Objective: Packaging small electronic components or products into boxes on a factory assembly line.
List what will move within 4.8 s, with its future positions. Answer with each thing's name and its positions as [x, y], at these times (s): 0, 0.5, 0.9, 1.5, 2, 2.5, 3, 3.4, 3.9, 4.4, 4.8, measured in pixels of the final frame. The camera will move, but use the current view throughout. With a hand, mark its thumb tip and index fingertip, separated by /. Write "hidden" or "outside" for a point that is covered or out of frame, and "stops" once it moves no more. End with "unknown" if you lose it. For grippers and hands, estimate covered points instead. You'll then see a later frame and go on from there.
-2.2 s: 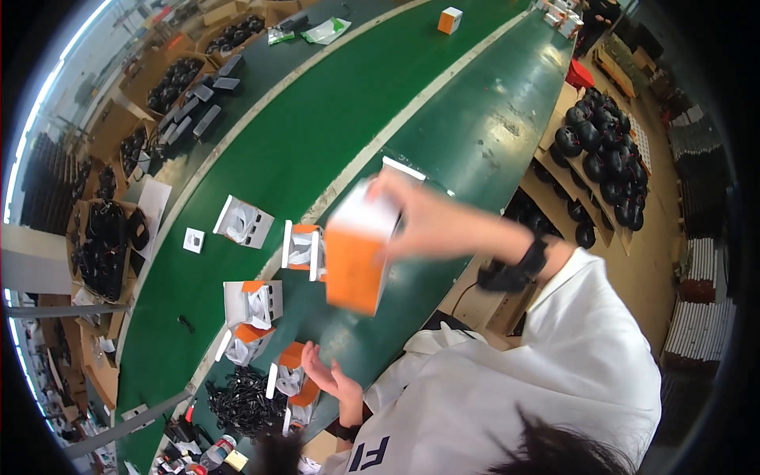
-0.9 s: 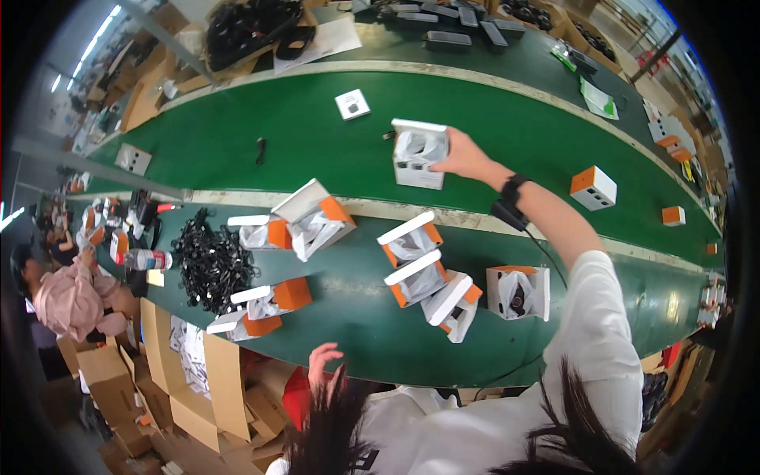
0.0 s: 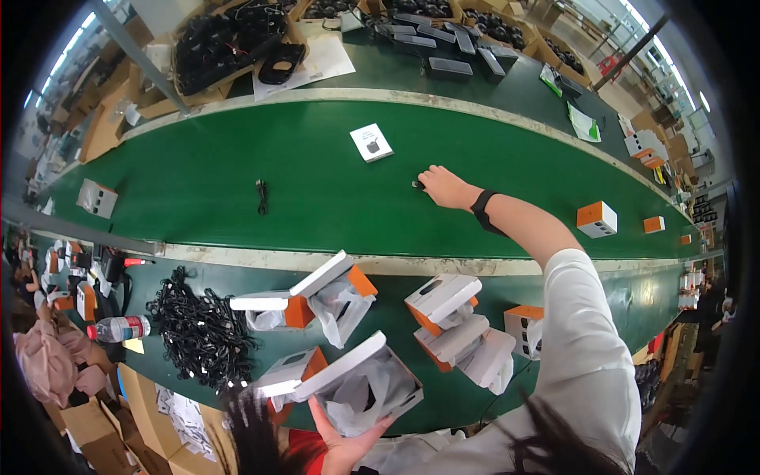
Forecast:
orange and white product box: [360, 389] [361, 394] [363, 398] outside outside outside outside outside [335, 445] [369, 419] [379, 408]
small white instruction booklet: [370, 142] [384, 138] [366, 131] [580, 187] hidden hidden hidden hidden hidden hidden hidden
bundled black USB cable: [418, 185] [408, 138] [373, 184] [272, 332] outside [160, 380] hidden hidden hidden hidden hidden
bundled black USB cable: [261, 196] [261, 196] [261, 196] [261, 196] [261, 196] [261, 196] [345, 176] [340, 179] outside [378, 419] [381, 410]
right hand: [427, 190]/[425, 180] [385, 160]/[418, 139] [402, 132]/[410, 132] [603, 155]/[594, 111] outside/[203, 450] [181, 384]/[198, 362] [338, 199]/[355, 182] [336, 190]/[341, 194] outside [383, 424]/[380, 411] [392, 416]/[388, 408]

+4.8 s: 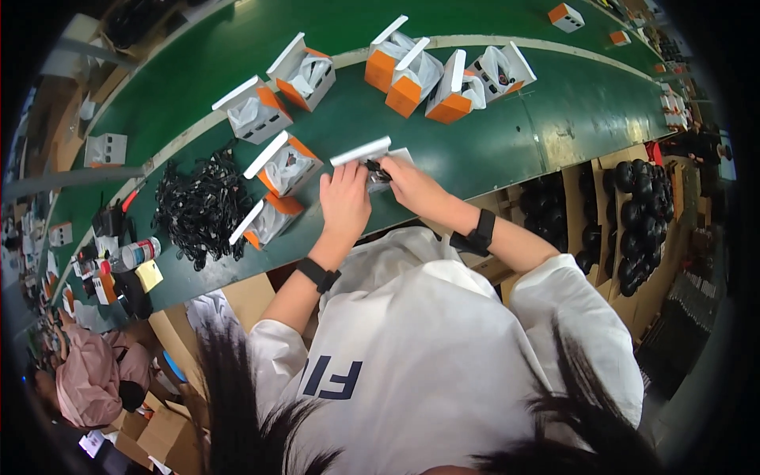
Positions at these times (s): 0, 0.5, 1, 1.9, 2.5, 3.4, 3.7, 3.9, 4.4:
orange and white product box: [373, 166] [359, 160] [359, 162] [366, 163] [377, 167] [371, 168] [369, 170] stops
bundled black USB cable: hidden hidden hidden [406, 170] [408, 164] [422, 189] [418, 202] [419, 206] [385, 177]
bundled black USB cable: [376, 171] [354, 183] [363, 173] hidden hidden hidden hidden hidden hidden
left hand: [362, 188]/[364, 170] [357, 196]/[351, 185] [353, 184]/[352, 177] [358, 177]/[344, 152] [367, 194]/[366, 171] [366, 197]/[372, 182] [368, 207]/[371, 184] [370, 211]/[369, 185] [363, 212]/[362, 184]
right hand: [392, 179]/[382, 166] [365, 176]/[357, 173] [378, 171]/[366, 165] [392, 175]/[400, 167] [394, 179]/[399, 163] [399, 183]/[417, 178] [406, 193]/[412, 189] [417, 195]/[416, 192] [390, 186]/[383, 169]

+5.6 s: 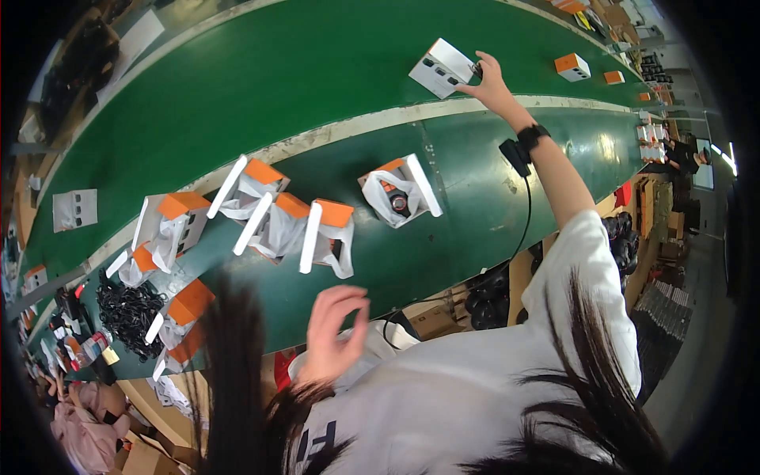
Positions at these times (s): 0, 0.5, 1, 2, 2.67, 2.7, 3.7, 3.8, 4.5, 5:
orange and white product box: [399, 192] [401, 190] [406, 181] [413, 177] [413, 189] [413, 190] [414, 198] [417, 199] stops
orange and white product box: [443, 68] [560, 100] stops
bundled black USB cable: [477, 70] [419, 219] [411, 180] [395, 190] [400, 202] [400, 203] hidden hidden [403, 205] [403, 211]
left hand: [363, 310]/[361, 300] [378, 207]/[368, 176] [391, 191]/[387, 189] [385, 190]/[388, 172] [390, 205]/[391, 191] [390, 207]/[392, 192] [397, 207]/[402, 200] [399, 213]/[404, 204] [389, 202]/[390, 189] [376, 202]/[384, 173]
right hand: [461, 79]/[472, 55] [412, 233]/[413, 219] [412, 194]/[419, 173] [402, 197]/[398, 191] [405, 216]/[412, 202] [403, 217]/[409, 201] [411, 226]/[419, 213] [414, 226]/[420, 213] [424, 204]/[428, 190] [424, 213]/[423, 196]

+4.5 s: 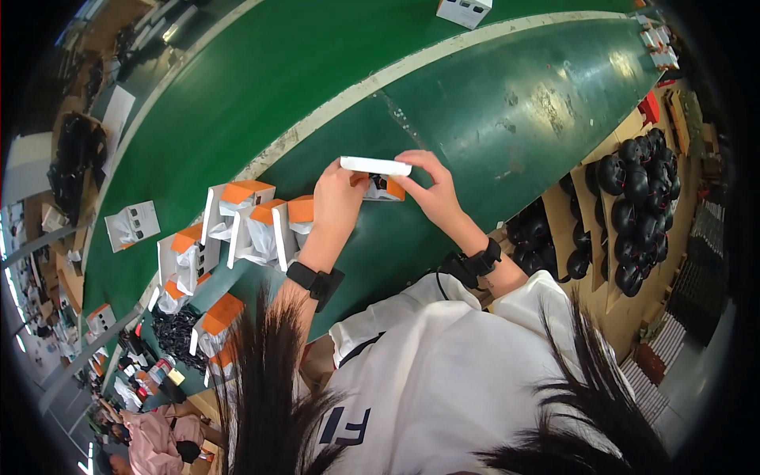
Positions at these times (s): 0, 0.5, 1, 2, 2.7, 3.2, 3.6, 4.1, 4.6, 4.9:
orange and white product box: [376, 178] [374, 182] [376, 179] [373, 185] [369, 46] [351, 9] stops
orange and white product box: [132, 226] [132, 226] [132, 226] [132, 226] [132, 226] [132, 226] [117, 222] [129, 204] [420, 162] [409, 189]
left hand: [366, 182]/[364, 169] [350, 186]/[347, 156] [387, 214]/[390, 182] [361, 212]/[363, 181] [363, 267]/[361, 237] [324, 314]/[319, 301] [290, 331]/[279, 322] [234, 357]/[225, 356] [207, 350]/[207, 348] [226, 342]/[217, 341]
right hand: [399, 175]/[400, 160] [399, 185]/[394, 167] [403, 171]/[394, 158] [398, 208]/[386, 195] [389, 55]/[373, 26] outside [185, 198]/[159, 152] [211, 123]/[174, 86] [445, 168]/[441, 116] [408, 202]/[423, 158]

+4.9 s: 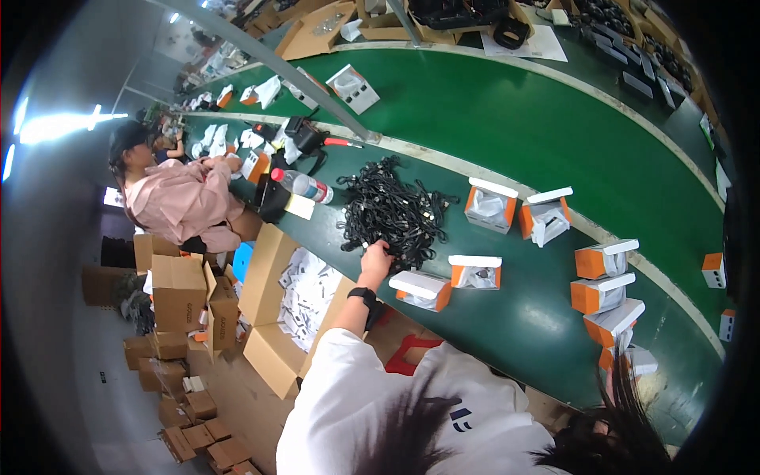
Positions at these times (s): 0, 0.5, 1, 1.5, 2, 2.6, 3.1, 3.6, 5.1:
orange and white product box: [629, 360] [625, 361] [628, 374] [631, 369] [625, 350] [621, 328] [624, 333] [624, 327] [627, 319]
bundled black USB cable: [382, 246] [374, 245] [428, 269] [626, 390] [621, 349] hidden hidden hidden hidden
left hand: [393, 260]/[387, 248] [379, 249]/[377, 243] [417, 264]/[412, 245] [612, 377]/[613, 368] [609, 355]/[619, 347] [611, 344]/[607, 343] [608, 351]/[614, 337] [615, 342]/[624, 324] [621, 339]/[626, 326]
right hand: [612, 362]/[636, 351] [606, 364]/[634, 364] [606, 408]/[627, 390] [623, 395]/[629, 379] [627, 355]/[628, 348] [614, 340]/[615, 337] [616, 346]/[615, 336] [628, 344]/[632, 334] [635, 334]/[633, 313]

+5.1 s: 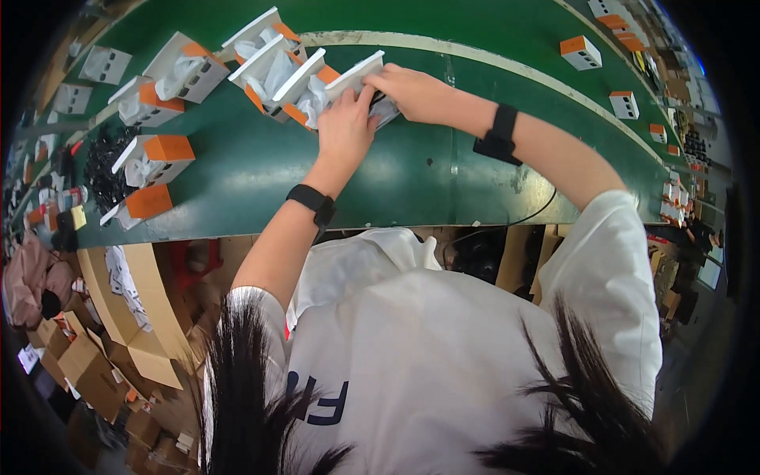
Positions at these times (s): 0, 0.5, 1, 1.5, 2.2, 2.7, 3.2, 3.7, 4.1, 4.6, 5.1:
orange and white product box: [361, 91] [362, 89] [374, 107] [373, 107] [369, 111] [388, 105] outside hidden hidden hidden hidden
left hand: [376, 119]/[369, 101] [379, 109]/[368, 97] [362, 132]/[362, 116] [362, 136]/[357, 119] [356, 144]/[358, 128] [364, 154]/[365, 125] [263, 289]/[254, 273] [70, 215]/[120, 127] [73, 291]/[83, 226] [20, 181]/[20, 190] [68, 168]/[79, 177]
right hand: [399, 103]/[371, 83] [398, 104]/[389, 94] [394, 90]/[383, 89] [398, 122]/[391, 108] [399, 125]/[391, 110] [406, 120]/[390, 75] [479, 7]/outside outside [192, 22]/[187, 14] [182, 32]/[179, 16] outside

